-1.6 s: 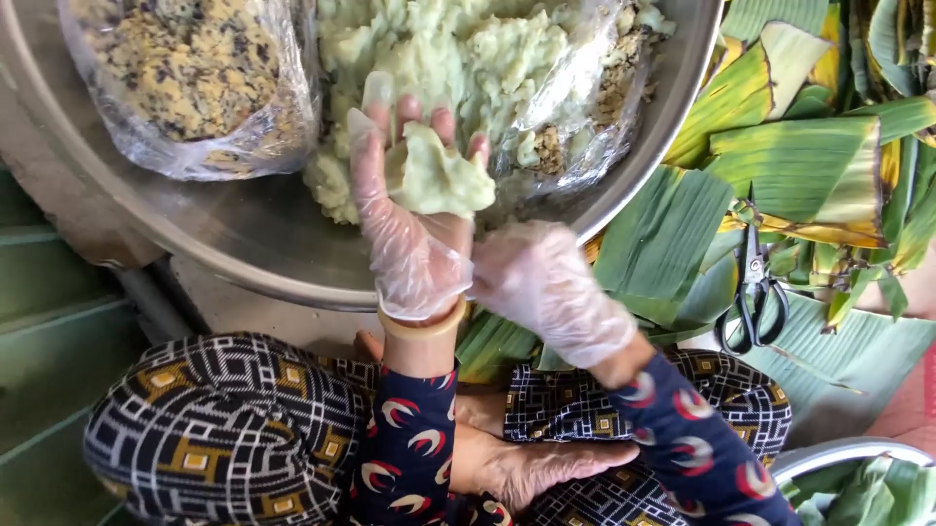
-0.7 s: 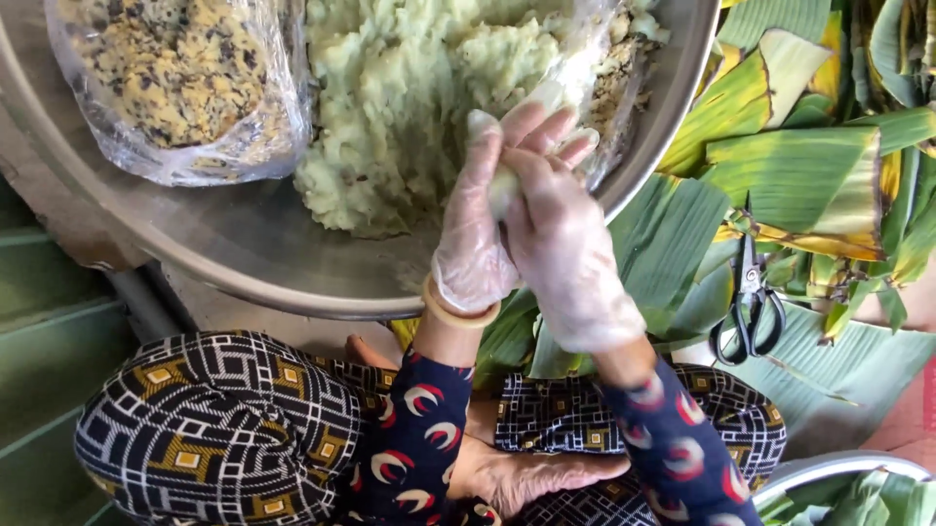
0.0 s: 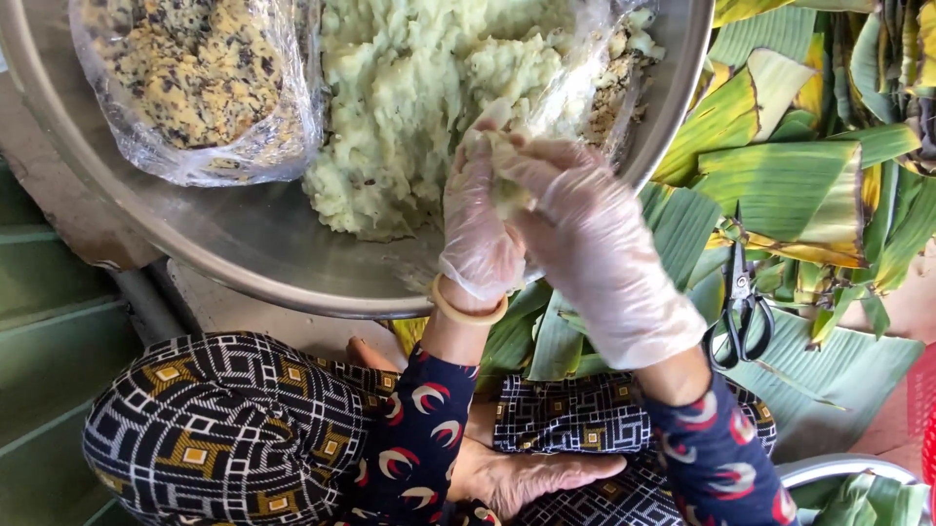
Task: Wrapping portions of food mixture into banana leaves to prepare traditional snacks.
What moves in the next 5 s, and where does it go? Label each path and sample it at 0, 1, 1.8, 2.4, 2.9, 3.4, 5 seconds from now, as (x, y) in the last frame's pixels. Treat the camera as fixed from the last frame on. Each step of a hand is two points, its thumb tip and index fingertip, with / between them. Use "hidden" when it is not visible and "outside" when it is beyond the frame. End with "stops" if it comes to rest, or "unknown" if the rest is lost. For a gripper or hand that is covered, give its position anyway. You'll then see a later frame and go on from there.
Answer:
pale green dough portion: (507, 178) (488, 176) (490, 175) (522, 168) (505, 159) (506, 169) (467, 217)
left hand: (485, 148)/(494, 118) (482, 155)/(475, 139) (497, 159)/(489, 130) (474, 137)/(538, 114) (457, 139)/(514, 120) (495, 169)/(509, 107) (463, 199)/(484, 125)
right hand: (501, 205)/(474, 159) (564, 115)/(569, 76) (629, 129)/(620, 111) (541, 177)/(513, 155) (552, 165)/(568, 100) (537, 180)/(570, 120) (432, 243)/(443, 180)

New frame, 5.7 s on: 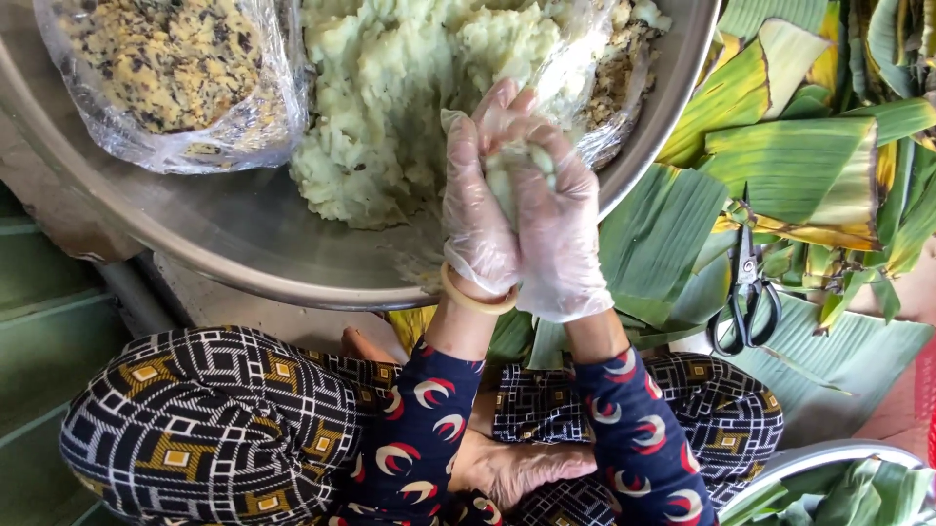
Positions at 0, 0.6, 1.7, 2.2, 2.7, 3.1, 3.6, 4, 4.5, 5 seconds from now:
pale green dough portion: (512, 172) (598, 204) (659, 229) (660, 222) (648, 234) (639, 244) (643, 259) (563, 205) hidden hidden
green banana leaf piece: (658, 241) (658, 241) (617, 227) (643, 218) (635, 196) (632, 254) (623, 297) (576, 194) (653, 205) (614, 270)
left hand: (505, 143)/(490, 87) (526, 125)/(572, 73) (611, 221)/(595, 202) (662, 176)/(648, 155) (663, 187)/(640, 170) (659, 185)/(657, 202) (642, 224)/(643, 205) (535, 180)/(552, 120) (622, 206)/(620, 176) (648, 217)/(620, 225)
right hand: (502, 159)/(501, 140) (596, 209)/(594, 180) (679, 212)/(683, 191) (711, 219)/(708, 168) (587, 274)/(604, 208) (682, 238)/(715, 212) (733, 236)/(744, 235) (631, 186)/(655, 98) (603, 296)/(634, 225) (631, 276)/(649, 257)

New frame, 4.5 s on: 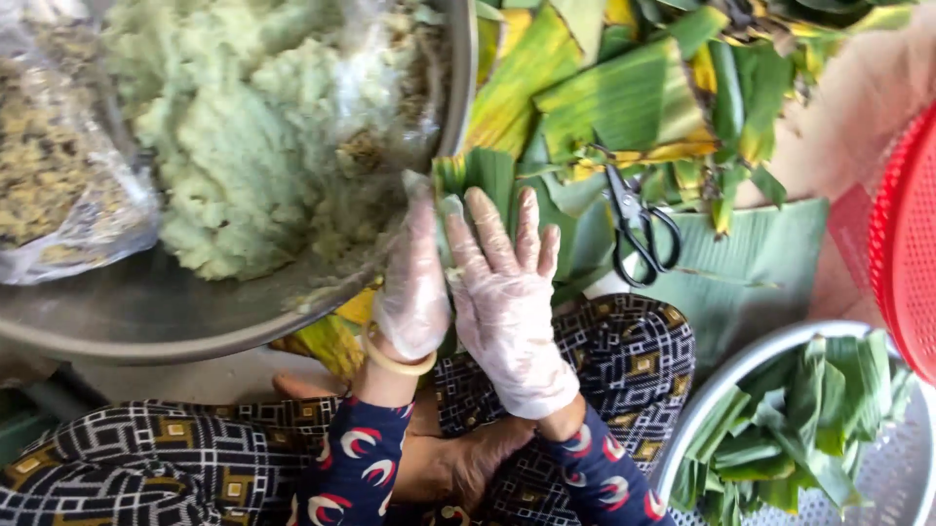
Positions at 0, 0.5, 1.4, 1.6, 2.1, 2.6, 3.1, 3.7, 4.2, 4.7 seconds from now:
green banana leaf piece: (477, 187) (511, 250) (510, 234) (511, 216) (893, 394) (873, 395) stops
yellow-edged banana leaf piece: hidden (572, 222) (572, 222) (572, 222) (572, 222) (548, 209) (543, 202) (571, 198) (542, 189) (597, 197)
left hand: (422, 200)/(442, 172) (508, 194)/(496, 208) (511, 186)/(535, 216) (500, 148)/(526, 201) (553, 211)/(532, 185) (516, 194)/(518, 159) (523, 193)/(532, 184) (502, 193)/(522, 166) (492, 191)/(480, 161) (572, 260)/(576, 251)
right hand: (456, 281)/(450, 212) (517, 252)/(541, 228) (496, 229)/(488, 227) (508, 239)/(520, 200) (877, 397)/(857, 400) (600, 206)/(613, 180) (544, 198)/(578, 179) (667, 183)/(673, 154) (680, 165)/(676, 156) (589, 158)/(592, 175)

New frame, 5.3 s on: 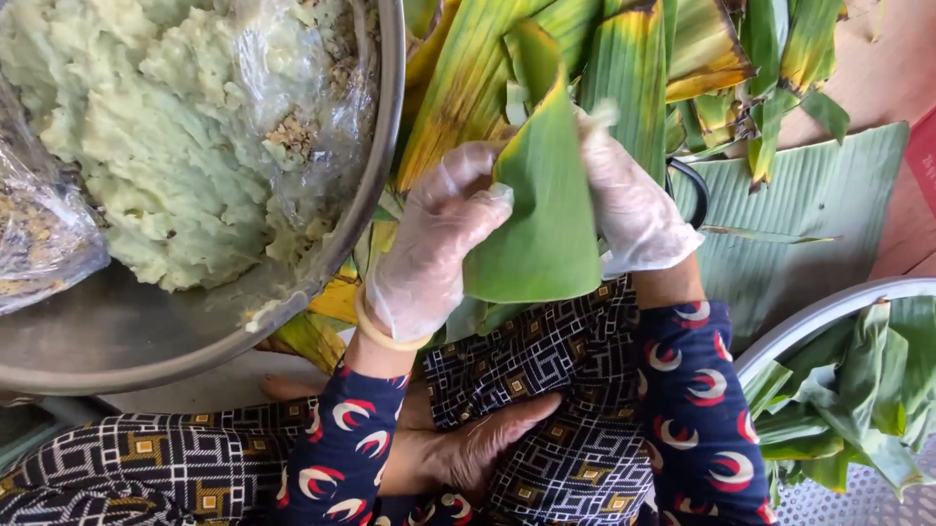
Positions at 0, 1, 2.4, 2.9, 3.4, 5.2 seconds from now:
yellow-edged banana leaf piece: (538, 197) (340, 183) stops
pale green dough portion: hidden hidden hidden (142, 238) (184, 208) (229, 219)
left hand: (509, 196)/(515, 160) (71, 260)/(27, 248) (34, 257)/outside (77, 216)/(75, 170) (157, 200)/(156, 137) (162, 190)/(190, 169)
right hand: (589, 113)/(543, 103) (321, 198)/(283, 157) (290, 336)/(299, 312) (122, 199)/(98, 180) (166, 176)/(170, 177) (271, 217)/(264, 208)

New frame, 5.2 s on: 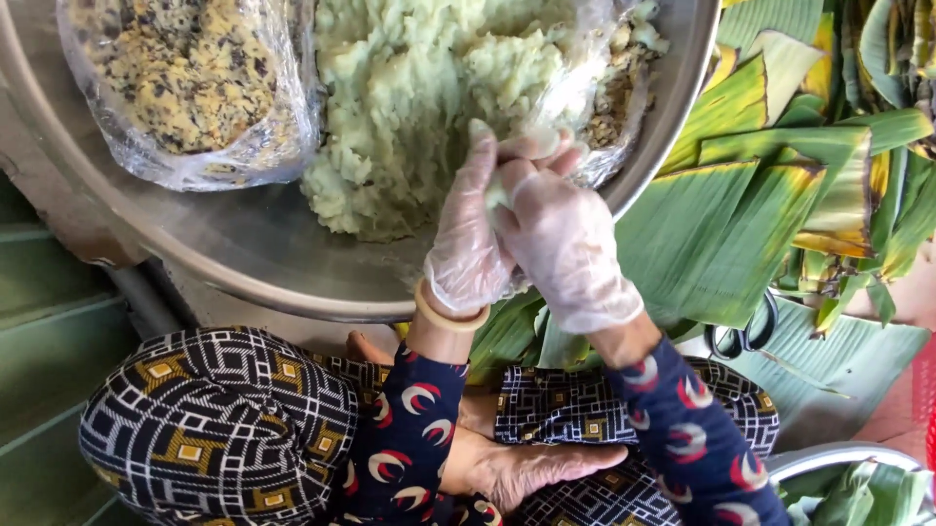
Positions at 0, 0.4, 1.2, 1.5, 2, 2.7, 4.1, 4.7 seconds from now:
pale green dough portion: (499, 194) (505, 190) (469, 175) (506, 170) (504, 186) (491, 164) (501, 176) (712, 233)
left hand: (488, 149)/(534, 147) (513, 161)/(535, 110) (468, 138)/(460, 115) (461, 123)/(498, 100) (487, 147)/(507, 107) (487, 154)/(494, 100) (465, 151)/(497, 79) (696, 293)/(737, 255)
right hand: (509, 204)/(512, 195) (518, 167)/(498, 152) (538, 162)/(523, 156) (530, 182)/(504, 151) (506, 190)/(489, 168) (529, 145)/(540, 89) (513, 184)/(522, 148) (700, 240)/(706, 219)

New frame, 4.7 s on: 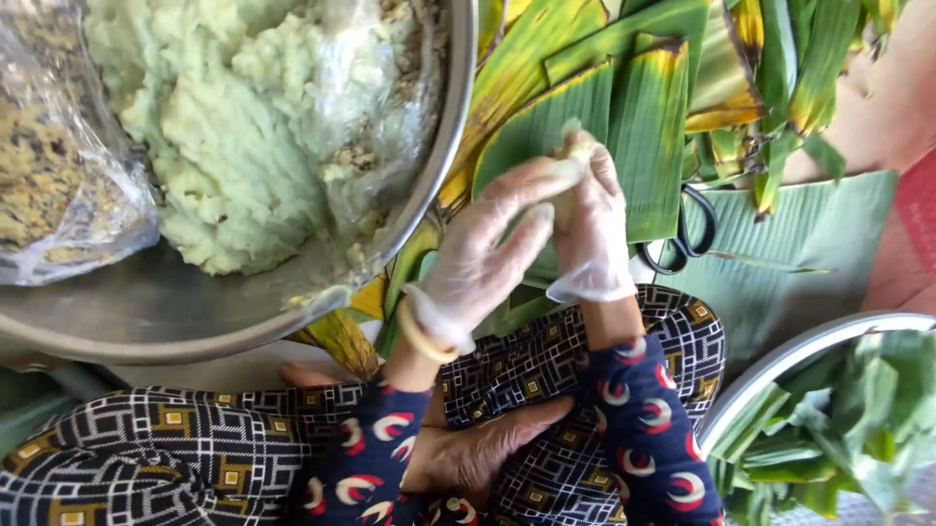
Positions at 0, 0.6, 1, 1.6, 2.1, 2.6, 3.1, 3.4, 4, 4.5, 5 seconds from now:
yellow-edged banana leaf piece: (534, 146) (594, 128) (558, 135) (531, 159) (520, 158) (513, 170) (513, 159) (509, 160) (512, 163) (506, 159) (500, 156)
pale green dough portion: (578, 149) (577, 162) (522, 178) (497, 197) (509, 179) hidden hidden hidden hidden hidden hidden
left hand: (541, 222)/(554, 170) (533, 153)/(525, 157) (503, 151)/(511, 146) (481, 145)/(485, 141) (486, 150)/(490, 147) (502, 150)/(481, 170) (522, 155)/(492, 129) (542, 162)/(511, 137) (520, 156)/(501, 150) (508, 146)/(495, 147) (510, 154)/(496, 151)
right hand: (567, 161)/(568, 136) (588, 148)/(585, 110) (521, 170)/(517, 125) (501, 205)/(517, 130) (518, 190)/(550, 119) (490, 202)/(501, 185) (514, 184)/(506, 184) (526, 192)/(502, 201) (497, 194)/(525, 209) (482, 198)/(501, 184) (504, 192)/(489, 179)

